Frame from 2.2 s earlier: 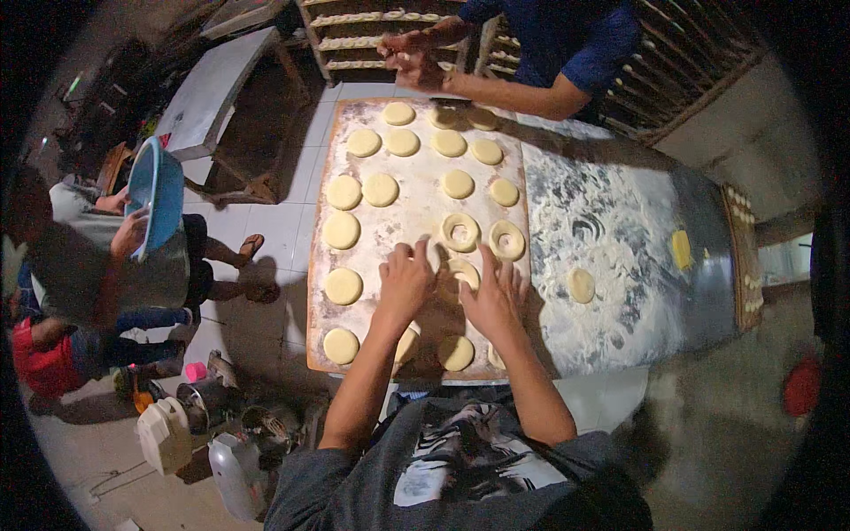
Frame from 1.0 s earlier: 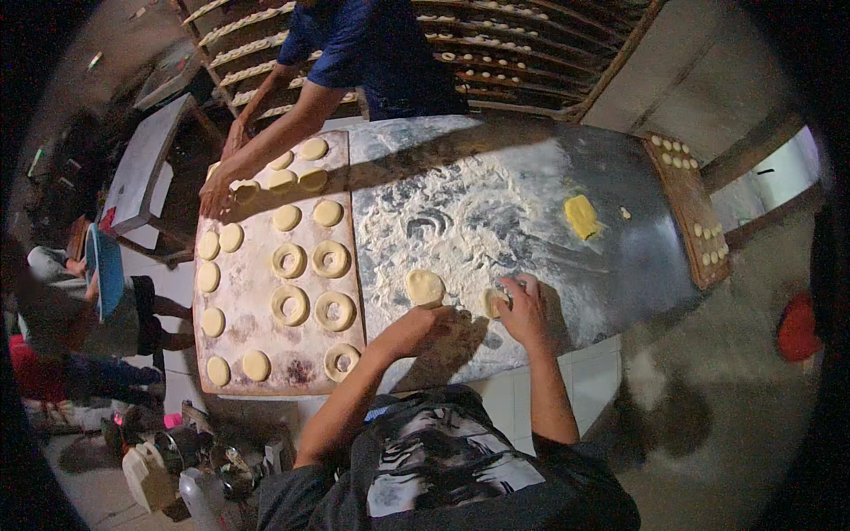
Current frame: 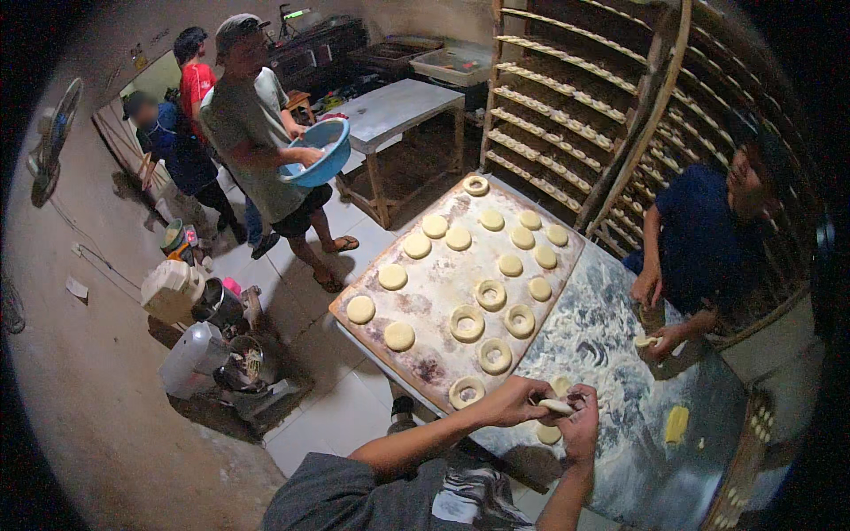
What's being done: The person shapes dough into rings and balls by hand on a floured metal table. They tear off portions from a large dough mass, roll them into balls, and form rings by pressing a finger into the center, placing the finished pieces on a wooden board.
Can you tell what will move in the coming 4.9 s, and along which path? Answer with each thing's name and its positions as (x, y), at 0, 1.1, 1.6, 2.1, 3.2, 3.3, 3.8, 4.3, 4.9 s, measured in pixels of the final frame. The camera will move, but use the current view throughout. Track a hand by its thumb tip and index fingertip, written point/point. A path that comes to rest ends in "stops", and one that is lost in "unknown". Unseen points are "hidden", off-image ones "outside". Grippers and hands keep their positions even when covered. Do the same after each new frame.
small dough piece: (555, 406) (455, 323) (466, 355) (436, 360) stops
small dough piece: (398, 336) (398, 336) (398, 336) (398, 336) (395, 330) (390, 343) (602, 415) (594, 411) (578, 384)
small dough piece: (360, 309) (360, 309) (360, 309) (360, 309) (367, 314) (368, 314) (592, 379) stops
left hand: (547, 415)/(548, 405) (436, 326)/(437, 326) (449, 340)/(460, 326) (451, 333)/(459, 311) (374, 306)/(372, 305) (364, 313)/(366, 307) (581, 383)/(593, 377) (587, 410)/(583, 404) (563, 392)/(577, 368)
right hand: (552, 419)/(571, 391) (431, 338)/(461, 321) (460, 350)/(473, 335) (478, 353)/(510, 350) (379, 342)/(393, 331) (395, 346)/(407, 335) (593, 414)/(605, 405) (593, 415)/(607, 409) (577, 404)/(589, 373)

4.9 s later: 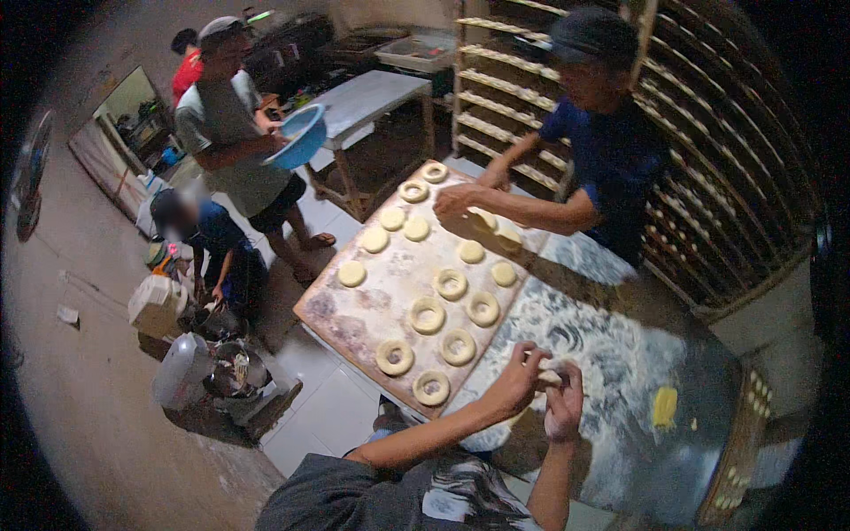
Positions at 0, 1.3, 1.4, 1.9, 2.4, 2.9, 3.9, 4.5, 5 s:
small dough piece: (549, 373) (412, 334) (410, 331) (362, 329) stops
small dough piece: (526, 419) (526, 419) (526, 419) (526, 419) (526, 419) (526, 419) (515, 407) (467, 377) (369, 326)
left hand: (535, 381)/(547, 357) (412, 314)/(416, 308) (408, 312)/(410, 308) (378, 294)/(374, 283) (363, 328)/(373, 301) (367, 331)/(373, 297) (512, 415)/(515, 404) (461, 368)/(461, 354) (367, 307)/(369, 308)
right hand: (549, 394)/(562, 361) (420, 316)/(437, 300) (412, 312)/(435, 297) (393, 307)/(428, 292) (381, 341)/(404, 309) (395, 349)/(421, 326) (520, 408)/(543, 391) (469, 364)/(470, 351) (368, 302)/(370, 299)

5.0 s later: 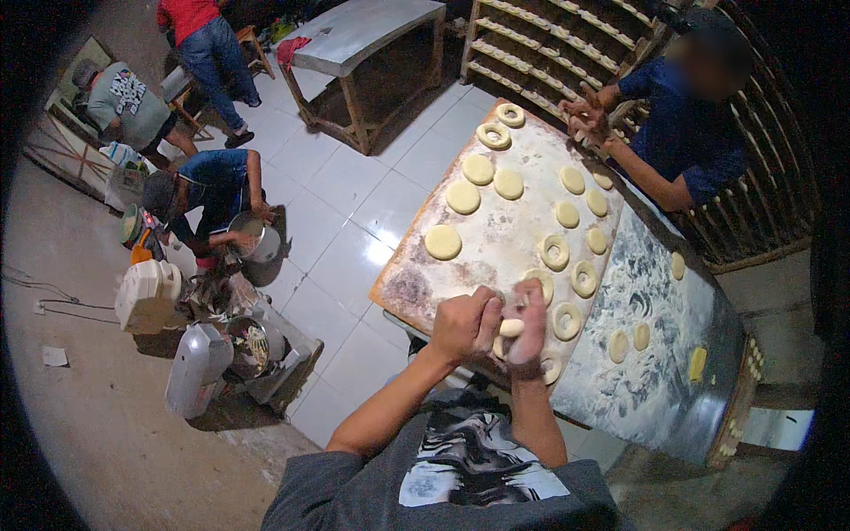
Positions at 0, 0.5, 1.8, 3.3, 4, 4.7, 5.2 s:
small dough piece: (510, 327) (456, 286) (408, 282) stops
small dough piece: (618, 345) (618, 345) (619, 342) (605, 361) (559, 346) (533, 273) (493, 265)
left hand: (496, 300)/(494, 298) (456, 271)/(456, 271) (477, 283)/(483, 266) (603, 344)/(604, 326) (555, 319)/(551, 313) (531, 247)/(525, 240) (481, 270)/(487, 232)
right hand: (518, 303)/(506, 292) (468, 276)/(466, 252) (612, 344)/(616, 342) (631, 340)/(614, 324) (606, 331)/(583, 298) (545, 250)/(541, 241) (495, 282)/(525, 241)

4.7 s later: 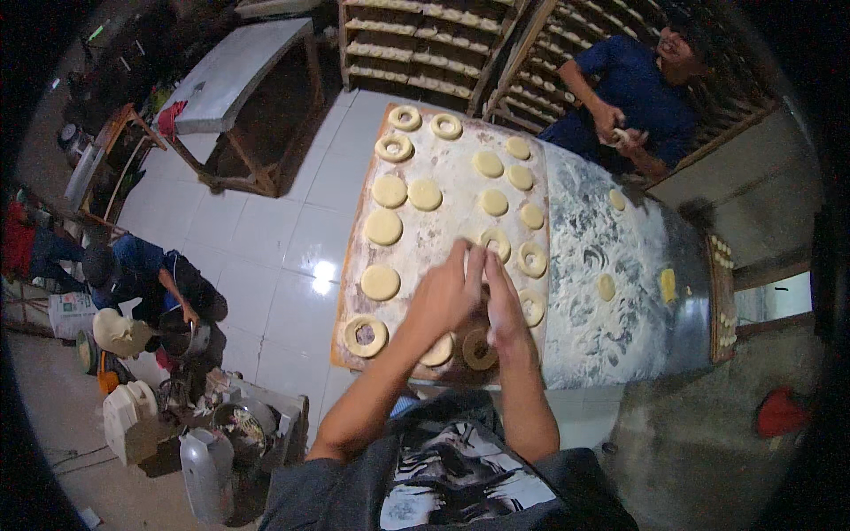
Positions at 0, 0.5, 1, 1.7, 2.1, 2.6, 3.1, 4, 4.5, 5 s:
small dough piece: (481, 285) (438, 285) (438, 293) stops
small dough piece: (606, 287) (606, 287) (606, 287) (606, 287) (606, 287) (606, 287) (606, 287) (601, 294) (589, 300) (576, 289)
dough ring: (495, 244) (495, 244) (495, 241) (591, 237) (584, 264) (539, 248) (485, 243) (492, 243) stops
left hand: (469, 258)/(461, 250) (426, 292)/(419, 252) (472, 246)/(465, 231) (572, 233)/(567, 223) (555, 243)/(555, 235) (518, 214)/(513, 215) (456, 230)/(453, 207) (605, 295)/(597, 297) (586, 308)/(586, 290) (563, 275)/(556, 270)
right hand: (484, 257)/(477, 245) (445, 298)/(461, 248) (502, 240)/(508, 228) (594, 222)/(567, 209) (588, 239)/(569, 217) (547, 213)/(525, 206) (491, 239)/(515, 205) (606, 298)/(614, 282) (584, 295)/(592, 268) (602, 270)/(563, 259)

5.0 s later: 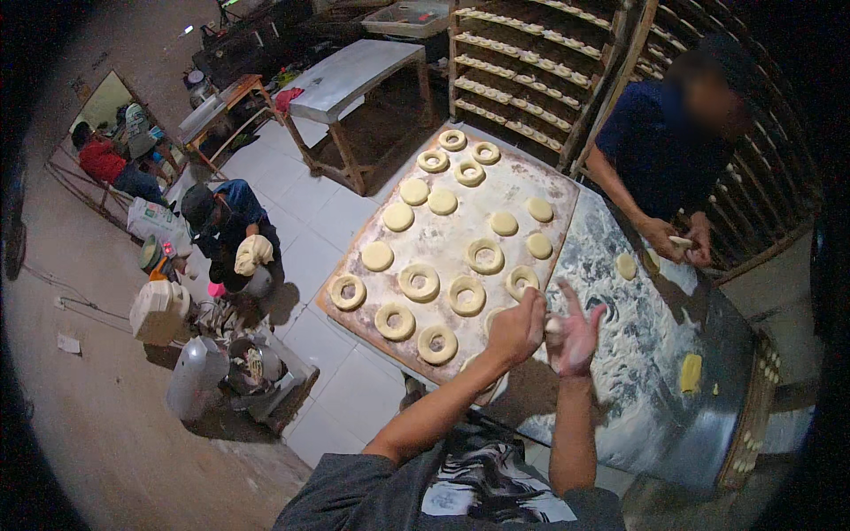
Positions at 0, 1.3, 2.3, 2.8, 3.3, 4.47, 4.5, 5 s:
small dough piece: (552, 325) (473, 248) (449, 249) (449, 249) hidden hidden hidden hidden
large dough mass: (252, 254) (252, 254) (252, 254) (252, 254) (252, 254) outside outside outside
left hand: (541, 305)/(539, 300) (468, 220)/(468, 218) (256, 267)/(264, 249) (229, 290)/(233, 276) (185, 260)/(187, 252) outside outside outside
right hand: (581, 308)/(546, 289) (475, 218)/(487, 212) (289, 247)/(294, 241) (261, 283)/(264, 293) (175, 193)/(185, 186) outside outside outside

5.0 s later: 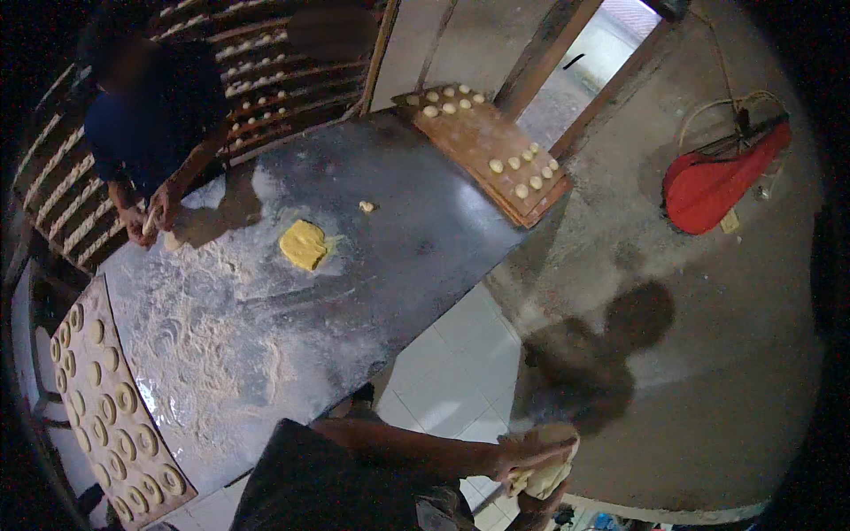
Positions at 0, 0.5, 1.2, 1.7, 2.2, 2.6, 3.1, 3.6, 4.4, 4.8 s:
large dough mass: (545, 458) (529, 279) outside (371, 495) outside outside (464, 451) (507, 487) (433, 150) (394, 178)
left hand: (561, 437)/(565, 444) (590, 328)/(557, 289) (367, 424)/(349, 435) (380, 371)/(361, 382) (406, 384)/(388, 400) (410, 405)/(394, 422) (411, 377)/(393, 393) (442, 342)/(422, 355) (449, 251)/(435, 239) (488, 241)/(462, 219)
right hand: (566, 463)/(561, 454) (633, 247)/(625, 242) (311, 278)/(301, 254) (374, 180)/(371, 156) (318, 203)/(305, 185) (393, 225)/(376, 207) (428, 235)/(404, 223) (486, 322)/(439, 309) (372, 122)/(352, 101) (355, 171)/(346, 151)

